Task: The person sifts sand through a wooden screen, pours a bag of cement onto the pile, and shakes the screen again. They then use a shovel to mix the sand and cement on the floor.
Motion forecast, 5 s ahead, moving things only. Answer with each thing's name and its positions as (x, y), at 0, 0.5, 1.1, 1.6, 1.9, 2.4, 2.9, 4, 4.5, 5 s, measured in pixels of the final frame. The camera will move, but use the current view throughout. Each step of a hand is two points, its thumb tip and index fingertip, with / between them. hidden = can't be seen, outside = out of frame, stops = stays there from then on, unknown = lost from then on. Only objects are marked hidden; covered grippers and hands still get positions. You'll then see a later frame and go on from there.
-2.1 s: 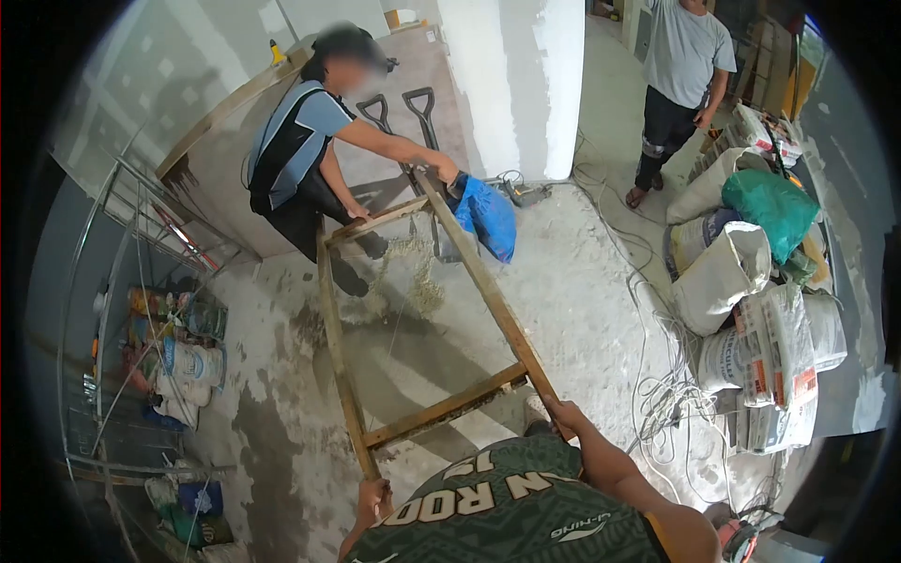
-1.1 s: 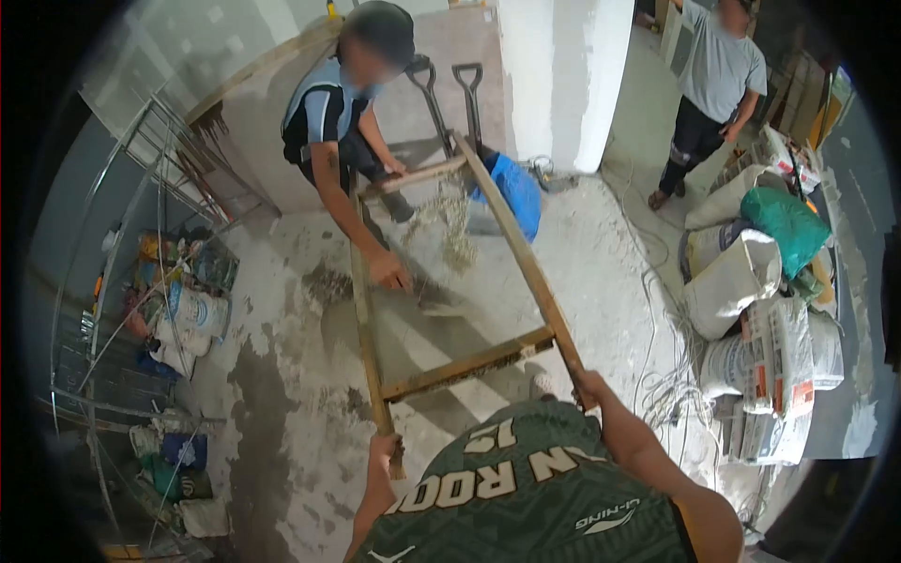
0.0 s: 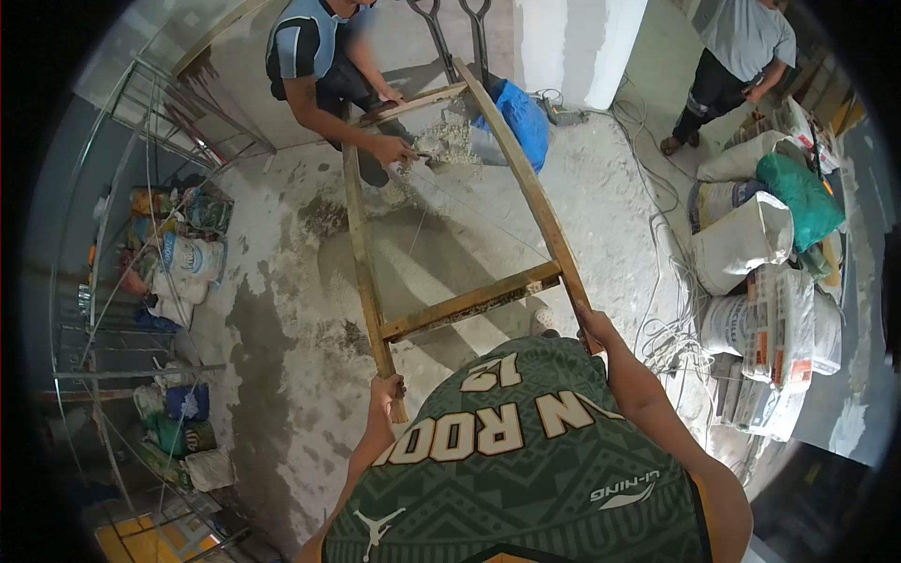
wooden-framed sifting screen: (443, 197) (438, 207) (437, 216) (437, 214) (438, 212) (445, 205) stops
right hand: (578, 298)/(579, 320) (571, 313)/(574, 333) (563, 315)/(570, 335) (563, 309)/(569, 330) (564, 307)/(567, 328) stops

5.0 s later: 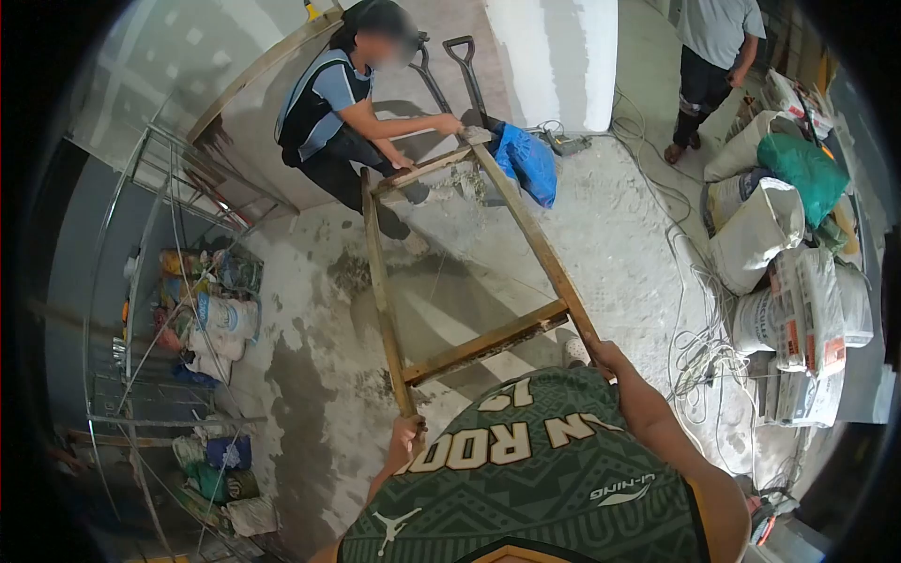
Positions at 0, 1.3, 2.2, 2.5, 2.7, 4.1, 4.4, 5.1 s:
wooden-framed sifting screen: (456, 253) (454, 248) (455, 249) (457, 251) (458, 253) (457, 253) (464, 245) (470, 238)
left hand: (426, 419)/(424, 417) (431, 414)/(429, 419) (427, 417)/(429, 417) (429, 416)/(431, 420) (430, 417)/(430, 420) (426, 419)/(426, 423) (440, 421)/(436, 423) (450, 430)/(449, 433)
right hand: (586, 331)/(592, 352) (592, 325)/(598, 349) (591, 326)/(595, 349) (593, 328)/(597, 352) (594, 329)/(599, 352) (590, 334)/(595, 356) (604, 339)/(607, 360) (632, 365)/(632, 381)

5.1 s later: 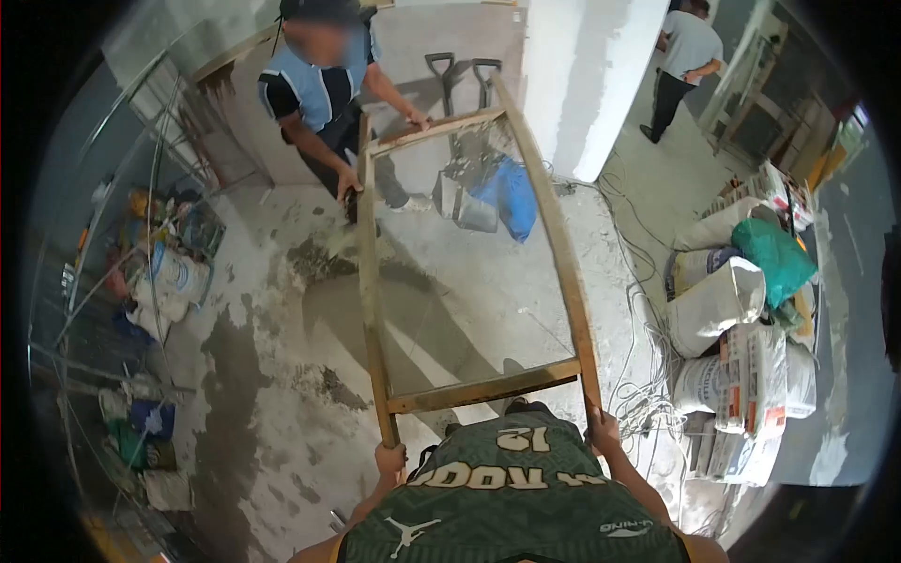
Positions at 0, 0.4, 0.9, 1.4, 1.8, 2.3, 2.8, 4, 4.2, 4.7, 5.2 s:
wooden-framed sifting screen: (462, 256) (474, 248) (474, 246) (460, 243) (419, 288) (340, 319) (262, 354) (210, 302) (204, 302) (205, 259) (212, 233)
left hand: (404, 442)/(402, 444) (420, 432)/(419, 433) (418, 434)/(417, 434) (407, 430)/(404, 430) (399, 482)/(397, 482) (376, 498)/(379, 498) (326, 509)/(327, 509) (211, 432)/(213, 435) (194, 416)/(196, 419) (177, 346)/(177, 350) (170, 305)/(169, 308)
right hand: (593, 404)/(590, 419) (608, 401)/(606, 413) (609, 403)/(609, 417) (598, 384)/(592, 405) (580, 409)/(583, 422) (517, 395)/(526, 414) (407, 402)/(417, 400) (272, 399)/(275, 400) (242, 396)/(245, 398) (225, 340)/(228, 347) (214, 283)/(218, 288)

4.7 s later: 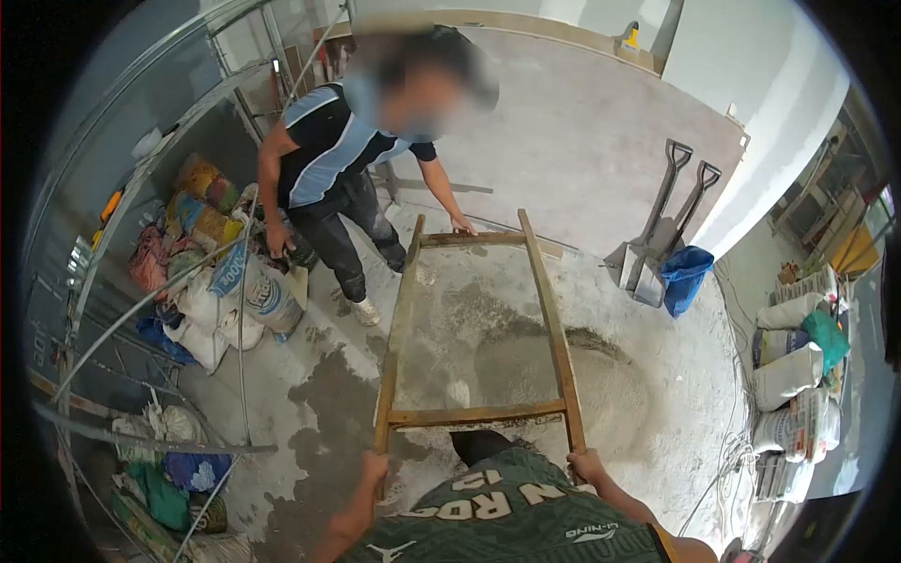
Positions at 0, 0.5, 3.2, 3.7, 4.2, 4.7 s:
wooden-framed sifting screen: (476, 324) (444, 273) (443, 129) (443, 129) hidden hidden
left hand: (389, 454)/(384, 457) (341, 375)/(336, 379) (461, 131)/(458, 137) (535, 165)/(529, 167) (637, 182)/(630, 185) (722, 175)/(725, 167)
right hand: (569, 453)/(571, 460) (523, 370)/(530, 378) (563, 255)/(562, 264) (585, 305)/(578, 313) (614, 284)/(608, 284) (671, 310)/(665, 312)

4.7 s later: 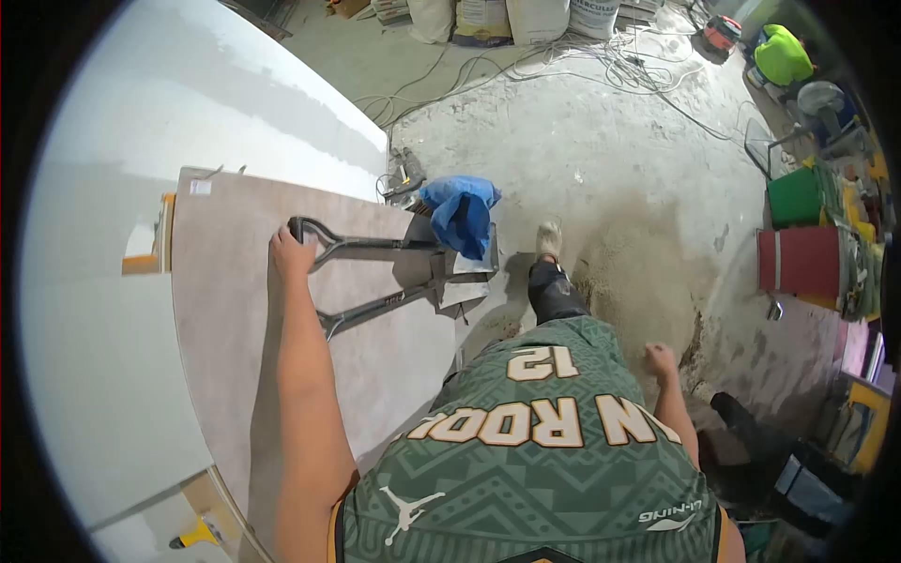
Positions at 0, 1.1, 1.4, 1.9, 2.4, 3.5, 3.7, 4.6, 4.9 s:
square shovel with black D-handle: (387, 245) (411, 219) (408, 227) (405, 198) hidden (648, 81) (625, 77) (693, 45) (720, 70)
blue plastic bag: (462, 214) (456, 194) (458, 185) (497, 150) (631, 145) (581, 531) stops
left hand: (308, 229)/(282, 220) (352, 182)/(346, 192) (343, 179)/(337, 192) (412, 120)/(402, 131) (616, 62)/(600, 62) (705, 5)/outside outside (757, 13)/(752, 12) (775, 25)/(768, 22)
right hand: (647, 341)/(647, 346) (452, 187)/(455, 177) (459, 173)/(460, 161) (525, 117)/(524, 122) (651, 131)/(647, 132) (697, 275)/(693, 283) (579, 176)/(572, 186) (713, 100)/(708, 108) (748, 85)/(730, 80)

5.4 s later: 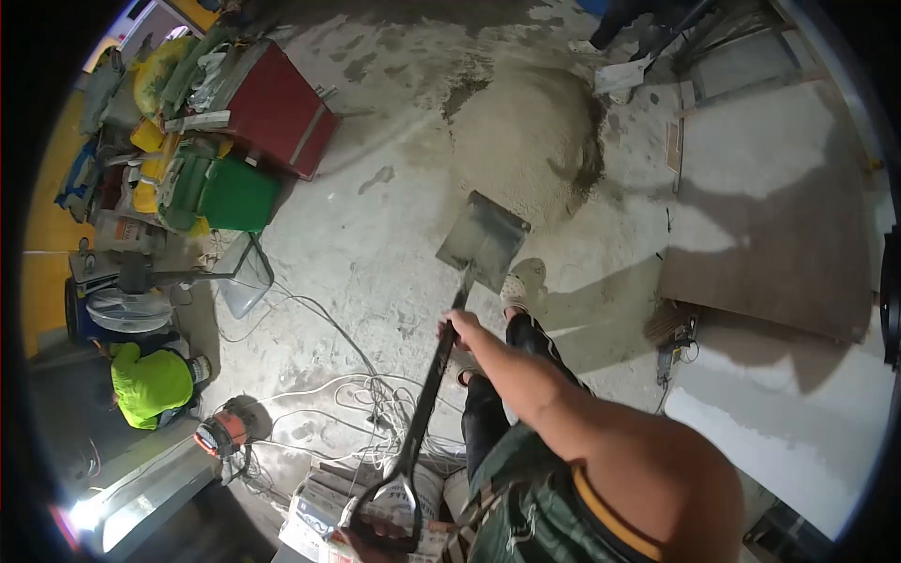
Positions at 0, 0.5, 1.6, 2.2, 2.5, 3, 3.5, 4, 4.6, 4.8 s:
square shovel with black D-handle: (442, 352) (470, 370) (543, 201) (472, 261) (418, 326) (470, 240) (544, 191) (568, 227) (566, 275) (604, 250)
left hand: (339, 525)/(366, 519) (420, 490)/(440, 498) (479, 298)/(477, 305) (359, 368)/(381, 381) (342, 422)/(356, 423) (404, 346)/(423, 351) (461, 297)/(480, 296) (465, 354)/(486, 364) (549, 373)/(566, 383) (607, 338)/(621, 347)
right hand: (443, 308)/(441, 316) (462, 365)/(462, 371) (547, 184)/(558, 187) (474, 247)/(475, 251) (414, 320)/(415, 323) (465, 236)/(466, 238) (544, 179)/(558, 179) (559, 219)/(561, 222) (543, 284)/(551, 289) (601, 264)/(599, 265)

